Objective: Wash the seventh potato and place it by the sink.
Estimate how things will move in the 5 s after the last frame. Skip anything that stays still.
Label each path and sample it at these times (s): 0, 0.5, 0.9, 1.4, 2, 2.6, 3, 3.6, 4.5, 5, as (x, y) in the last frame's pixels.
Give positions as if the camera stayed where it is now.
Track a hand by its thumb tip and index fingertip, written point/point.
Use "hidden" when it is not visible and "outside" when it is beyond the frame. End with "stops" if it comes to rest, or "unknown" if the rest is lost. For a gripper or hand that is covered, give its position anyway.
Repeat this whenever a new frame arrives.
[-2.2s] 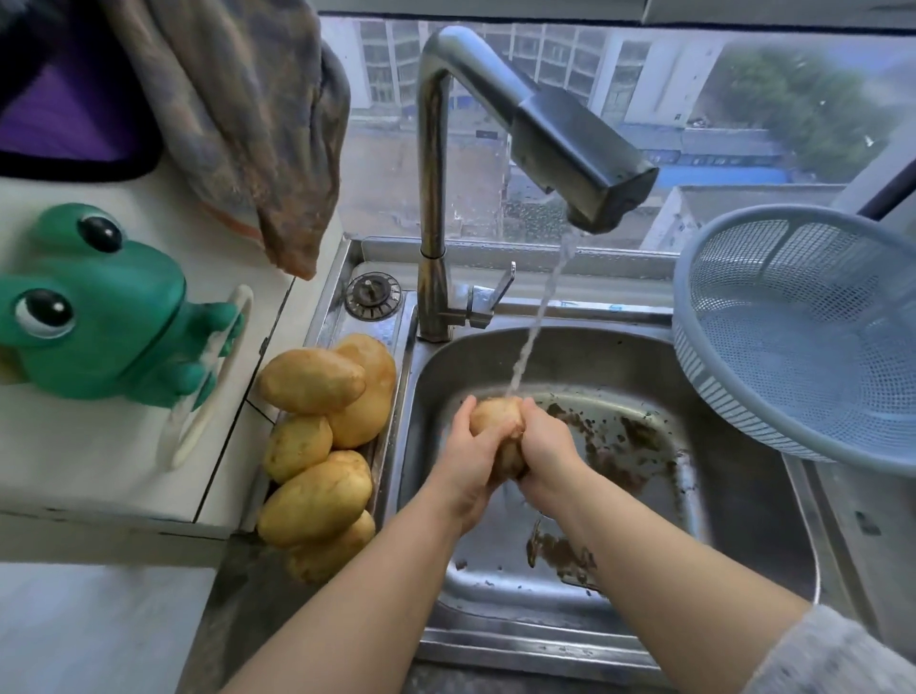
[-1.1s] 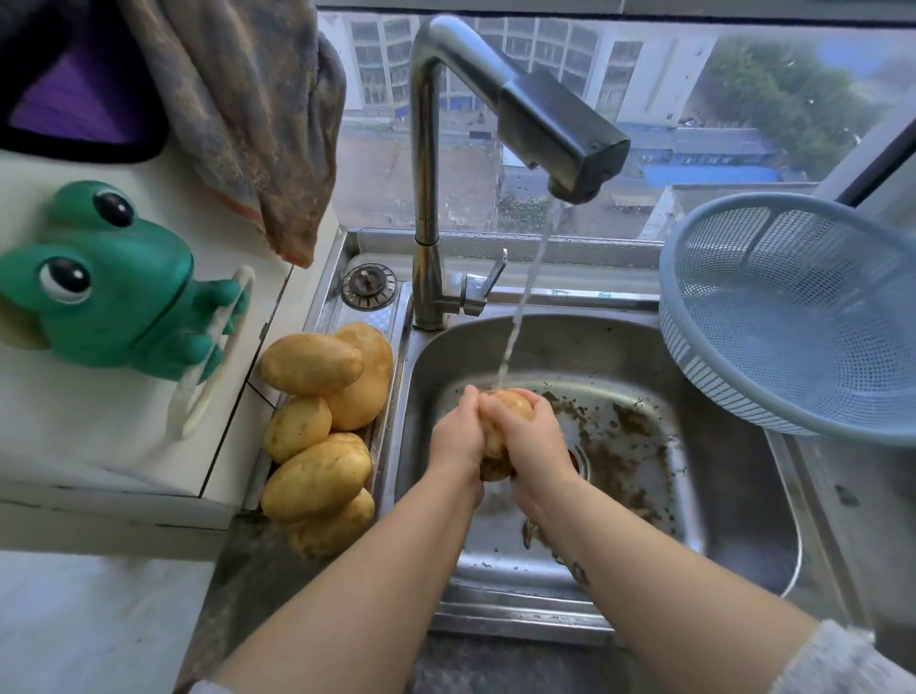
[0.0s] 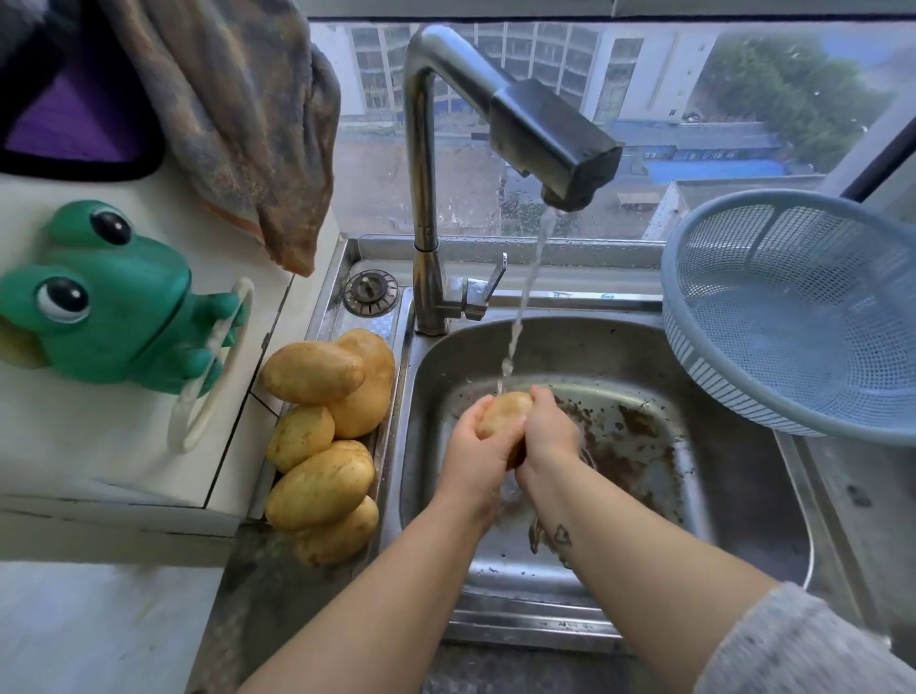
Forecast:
yellow potato: (505, 421) (507, 429) (507, 409) (527, 407) (507, 429) (516, 426) (524, 432) (532, 426) (526, 429) (519, 424)
left hand: (525, 417)/(499, 394) (487, 387)/(508, 391) (498, 383)/(495, 379) (518, 381)/(501, 361) (472, 376)/(505, 379) (482, 387)/(495, 382) (494, 384)/(515, 405) (505, 379)/(533, 379) (517, 376)/(531, 382) (495, 385)/(489, 368)
right hand: (525, 389)/(516, 407) (495, 387)/(493, 389) (526, 370)/(504, 371) (550, 369)/(534, 386) (518, 384)/(499, 403) (515, 385)/(505, 403) (520, 388)/(505, 418) (529, 381)/(507, 421) (514, 375)/(502, 416) (531, 376)/(509, 403)

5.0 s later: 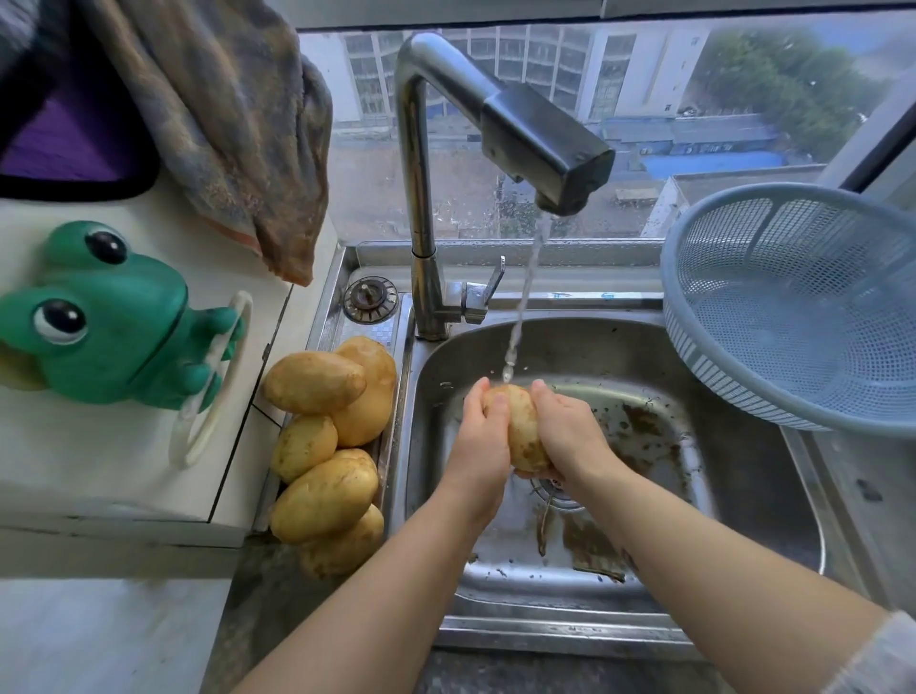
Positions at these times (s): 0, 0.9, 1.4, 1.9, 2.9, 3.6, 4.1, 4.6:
yellow potato: (522, 428) (509, 421) (521, 411) (497, 423) (516, 419) (482, 419) (488, 403) (484, 393)
left hand: (497, 389)/(491, 372) (496, 373)/(510, 379) (487, 372)/(518, 382) (461, 379)/(492, 379) (524, 397)/(510, 369) (457, 367)/(471, 371) (462, 360)/(473, 365) (455, 349)/(472, 354)
right hand: (533, 379)/(511, 407) (517, 385)/(490, 393) (508, 387)/(514, 366) (506, 383)/(485, 390) (523, 363)/(507, 379) (504, 360)/(510, 368) (520, 357)/(481, 371) (514, 349)/(482, 358)

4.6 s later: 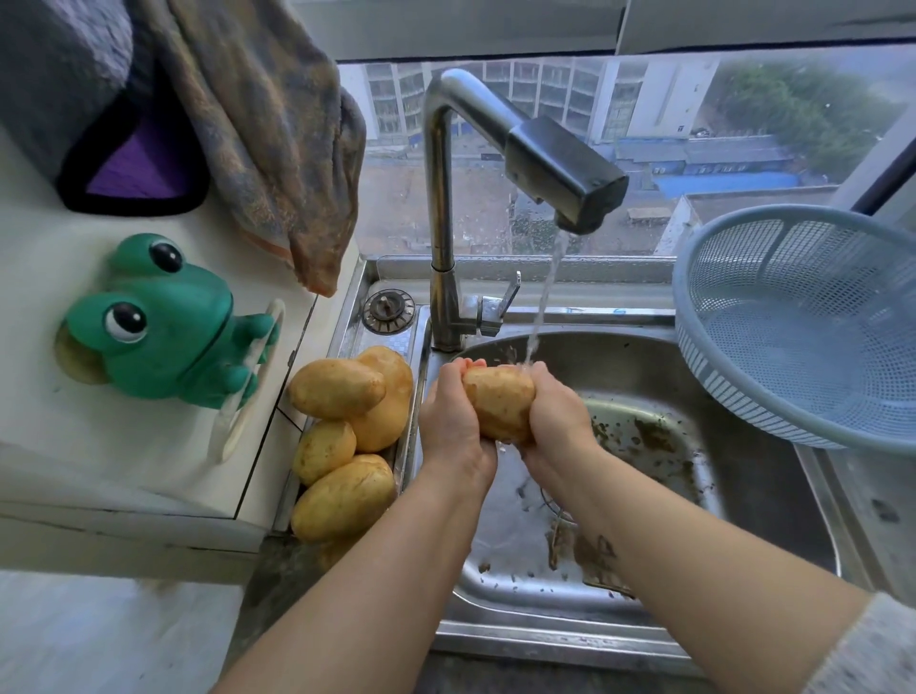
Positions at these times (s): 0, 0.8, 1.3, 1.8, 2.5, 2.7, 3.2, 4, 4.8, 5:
yellow potato: (499, 402) (512, 408) (540, 412) (533, 406) (523, 407) (533, 414) (527, 396) (519, 405) (510, 403) (512, 395)
left hand: (472, 359)/(488, 364) (479, 353)/(504, 359) (545, 386)/(526, 364) (506, 365)/(516, 359) (493, 371)/(512, 362) (524, 386)/(521, 357) (489, 370)/(513, 358) (485, 379)/(508, 381) (510, 381)/(506, 361) (503, 374)/(501, 350)
right hand: (529, 360)/(498, 369) (495, 364)/(479, 393) (571, 384)/(550, 399) (563, 364)/(532, 388) (507, 380)/(502, 371) (512, 371)/(510, 375) (492, 389)/(515, 363) (492, 387)/(500, 372) (536, 352)/(500, 369) (540, 348)/(514, 359)

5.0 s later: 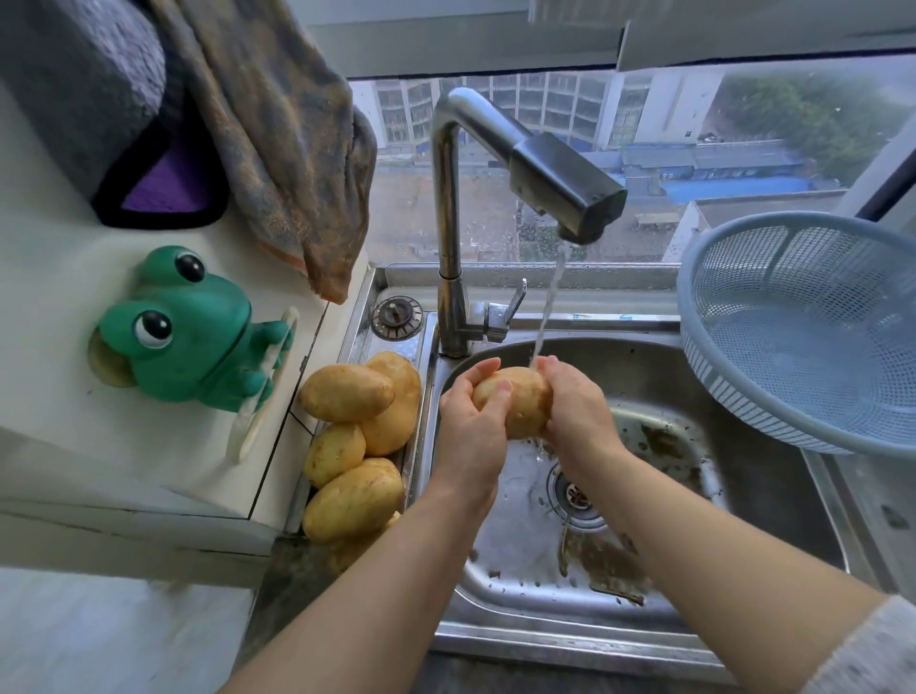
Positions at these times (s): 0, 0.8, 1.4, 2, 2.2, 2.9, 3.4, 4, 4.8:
yellow potato: (518, 401) (522, 405) (511, 428) (523, 424) (511, 413) (515, 418) (514, 411) (526, 415) (523, 402)
left hand: (509, 379)/(507, 356) (495, 384)/(520, 380) (490, 380)/(519, 416) (497, 381)/(537, 421) (491, 374)/(530, 415) (486, 373)/(524, 410) (483, 368)/(512, 397) (491, 371)/(514, 401) (523, 402)/(509, 358)
right hand: (545, 354)/(520, 365) (496, 381)/(512, 368) (522, 374)/(501, 397) (515, 371)/(510, 388) (492, 395)/(508, 358) (512, 367)/(504, 372) (518, 365)/(509, 370) (512, 399)/(500, 380) (515, 367)/(505, 386)

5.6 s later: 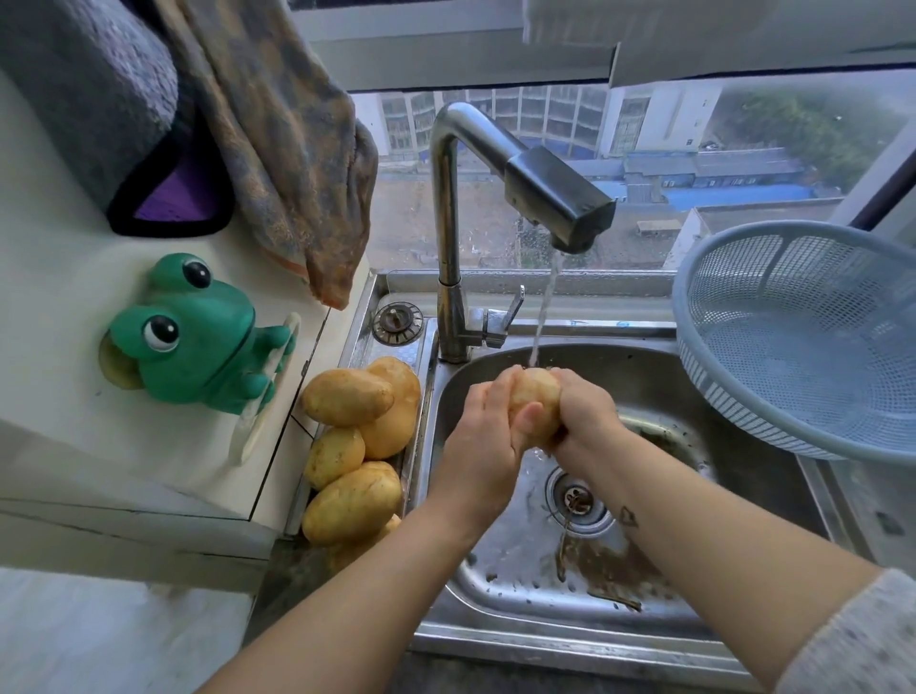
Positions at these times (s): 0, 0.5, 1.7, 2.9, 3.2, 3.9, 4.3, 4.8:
yellow potato: (534, 405) (497, 405) (546, 402) (537, 413) (539, 410) (547, 416) (543, 404) (546, 420)
left hand: (538, 399)/(520, 359) (478, 359)/(503, 385) (536, 377)/(527, 368) (500, 356)/(517, 341) (552, 393)/(524, 333) (556, 395)/(537, 352) (529, 351)/(538, 345) (540, 393)/(534, 365)
right hand: (543, 373)/(526, 382) (490, 372)/(487, 355) (562, 355)/(536, 385) (507, 384)/(506, 398) (558, 371)/(531, 398) (552, 369)/(527, 396) (561, 356)/(534, 376) (568, 380)/(537, 405)

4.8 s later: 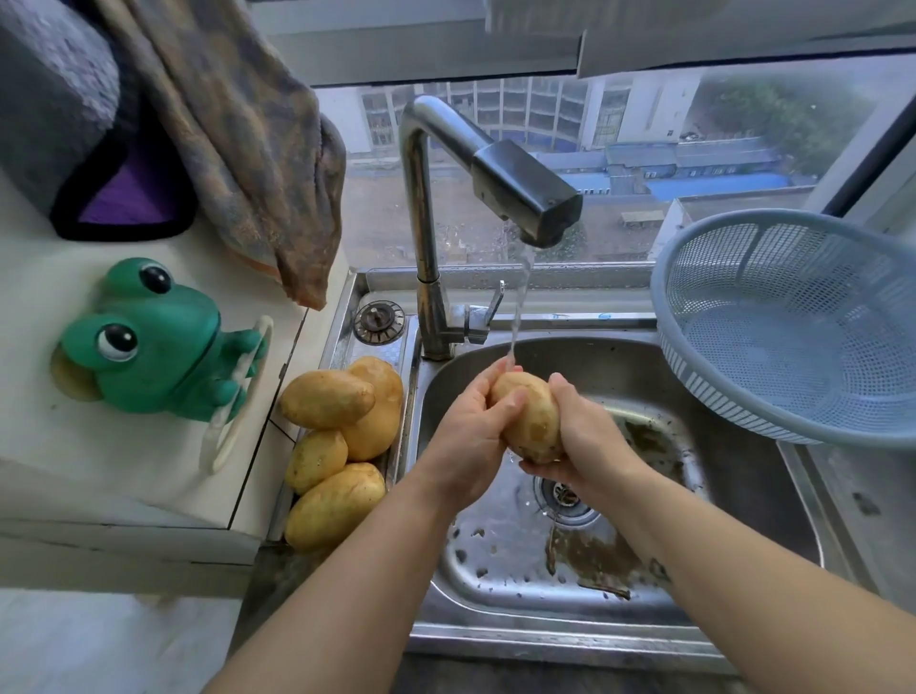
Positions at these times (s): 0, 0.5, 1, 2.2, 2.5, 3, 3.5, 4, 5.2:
yellow potato: (528, 415) (526, 413) (528, 404) (522, 383) (523, 383) (514, 376) (522, 395) stops
left hand: (521, 388)/(516, 360) (508, 376)/(529, 363) (514, 386)/(538, 369) (524, 387)/(539, 354) (528, 353)/(534, 349) (477, 333)/(508, 333) (483, 358)/(513, 350) (491, 333)/(521, 341) (510, 338)/(515, 338)
right hand: (549, 375)/(519, 400) (541, 366)/(514, 392) (517, 353)/(501, 380) (507, 333)/(500, 362) (504, 332)/(499, 359) (512, 333)/(503, 355) (533, 354)/(522, 374) (537, 349)/(508, 393) (490, 422)/(499, 351)

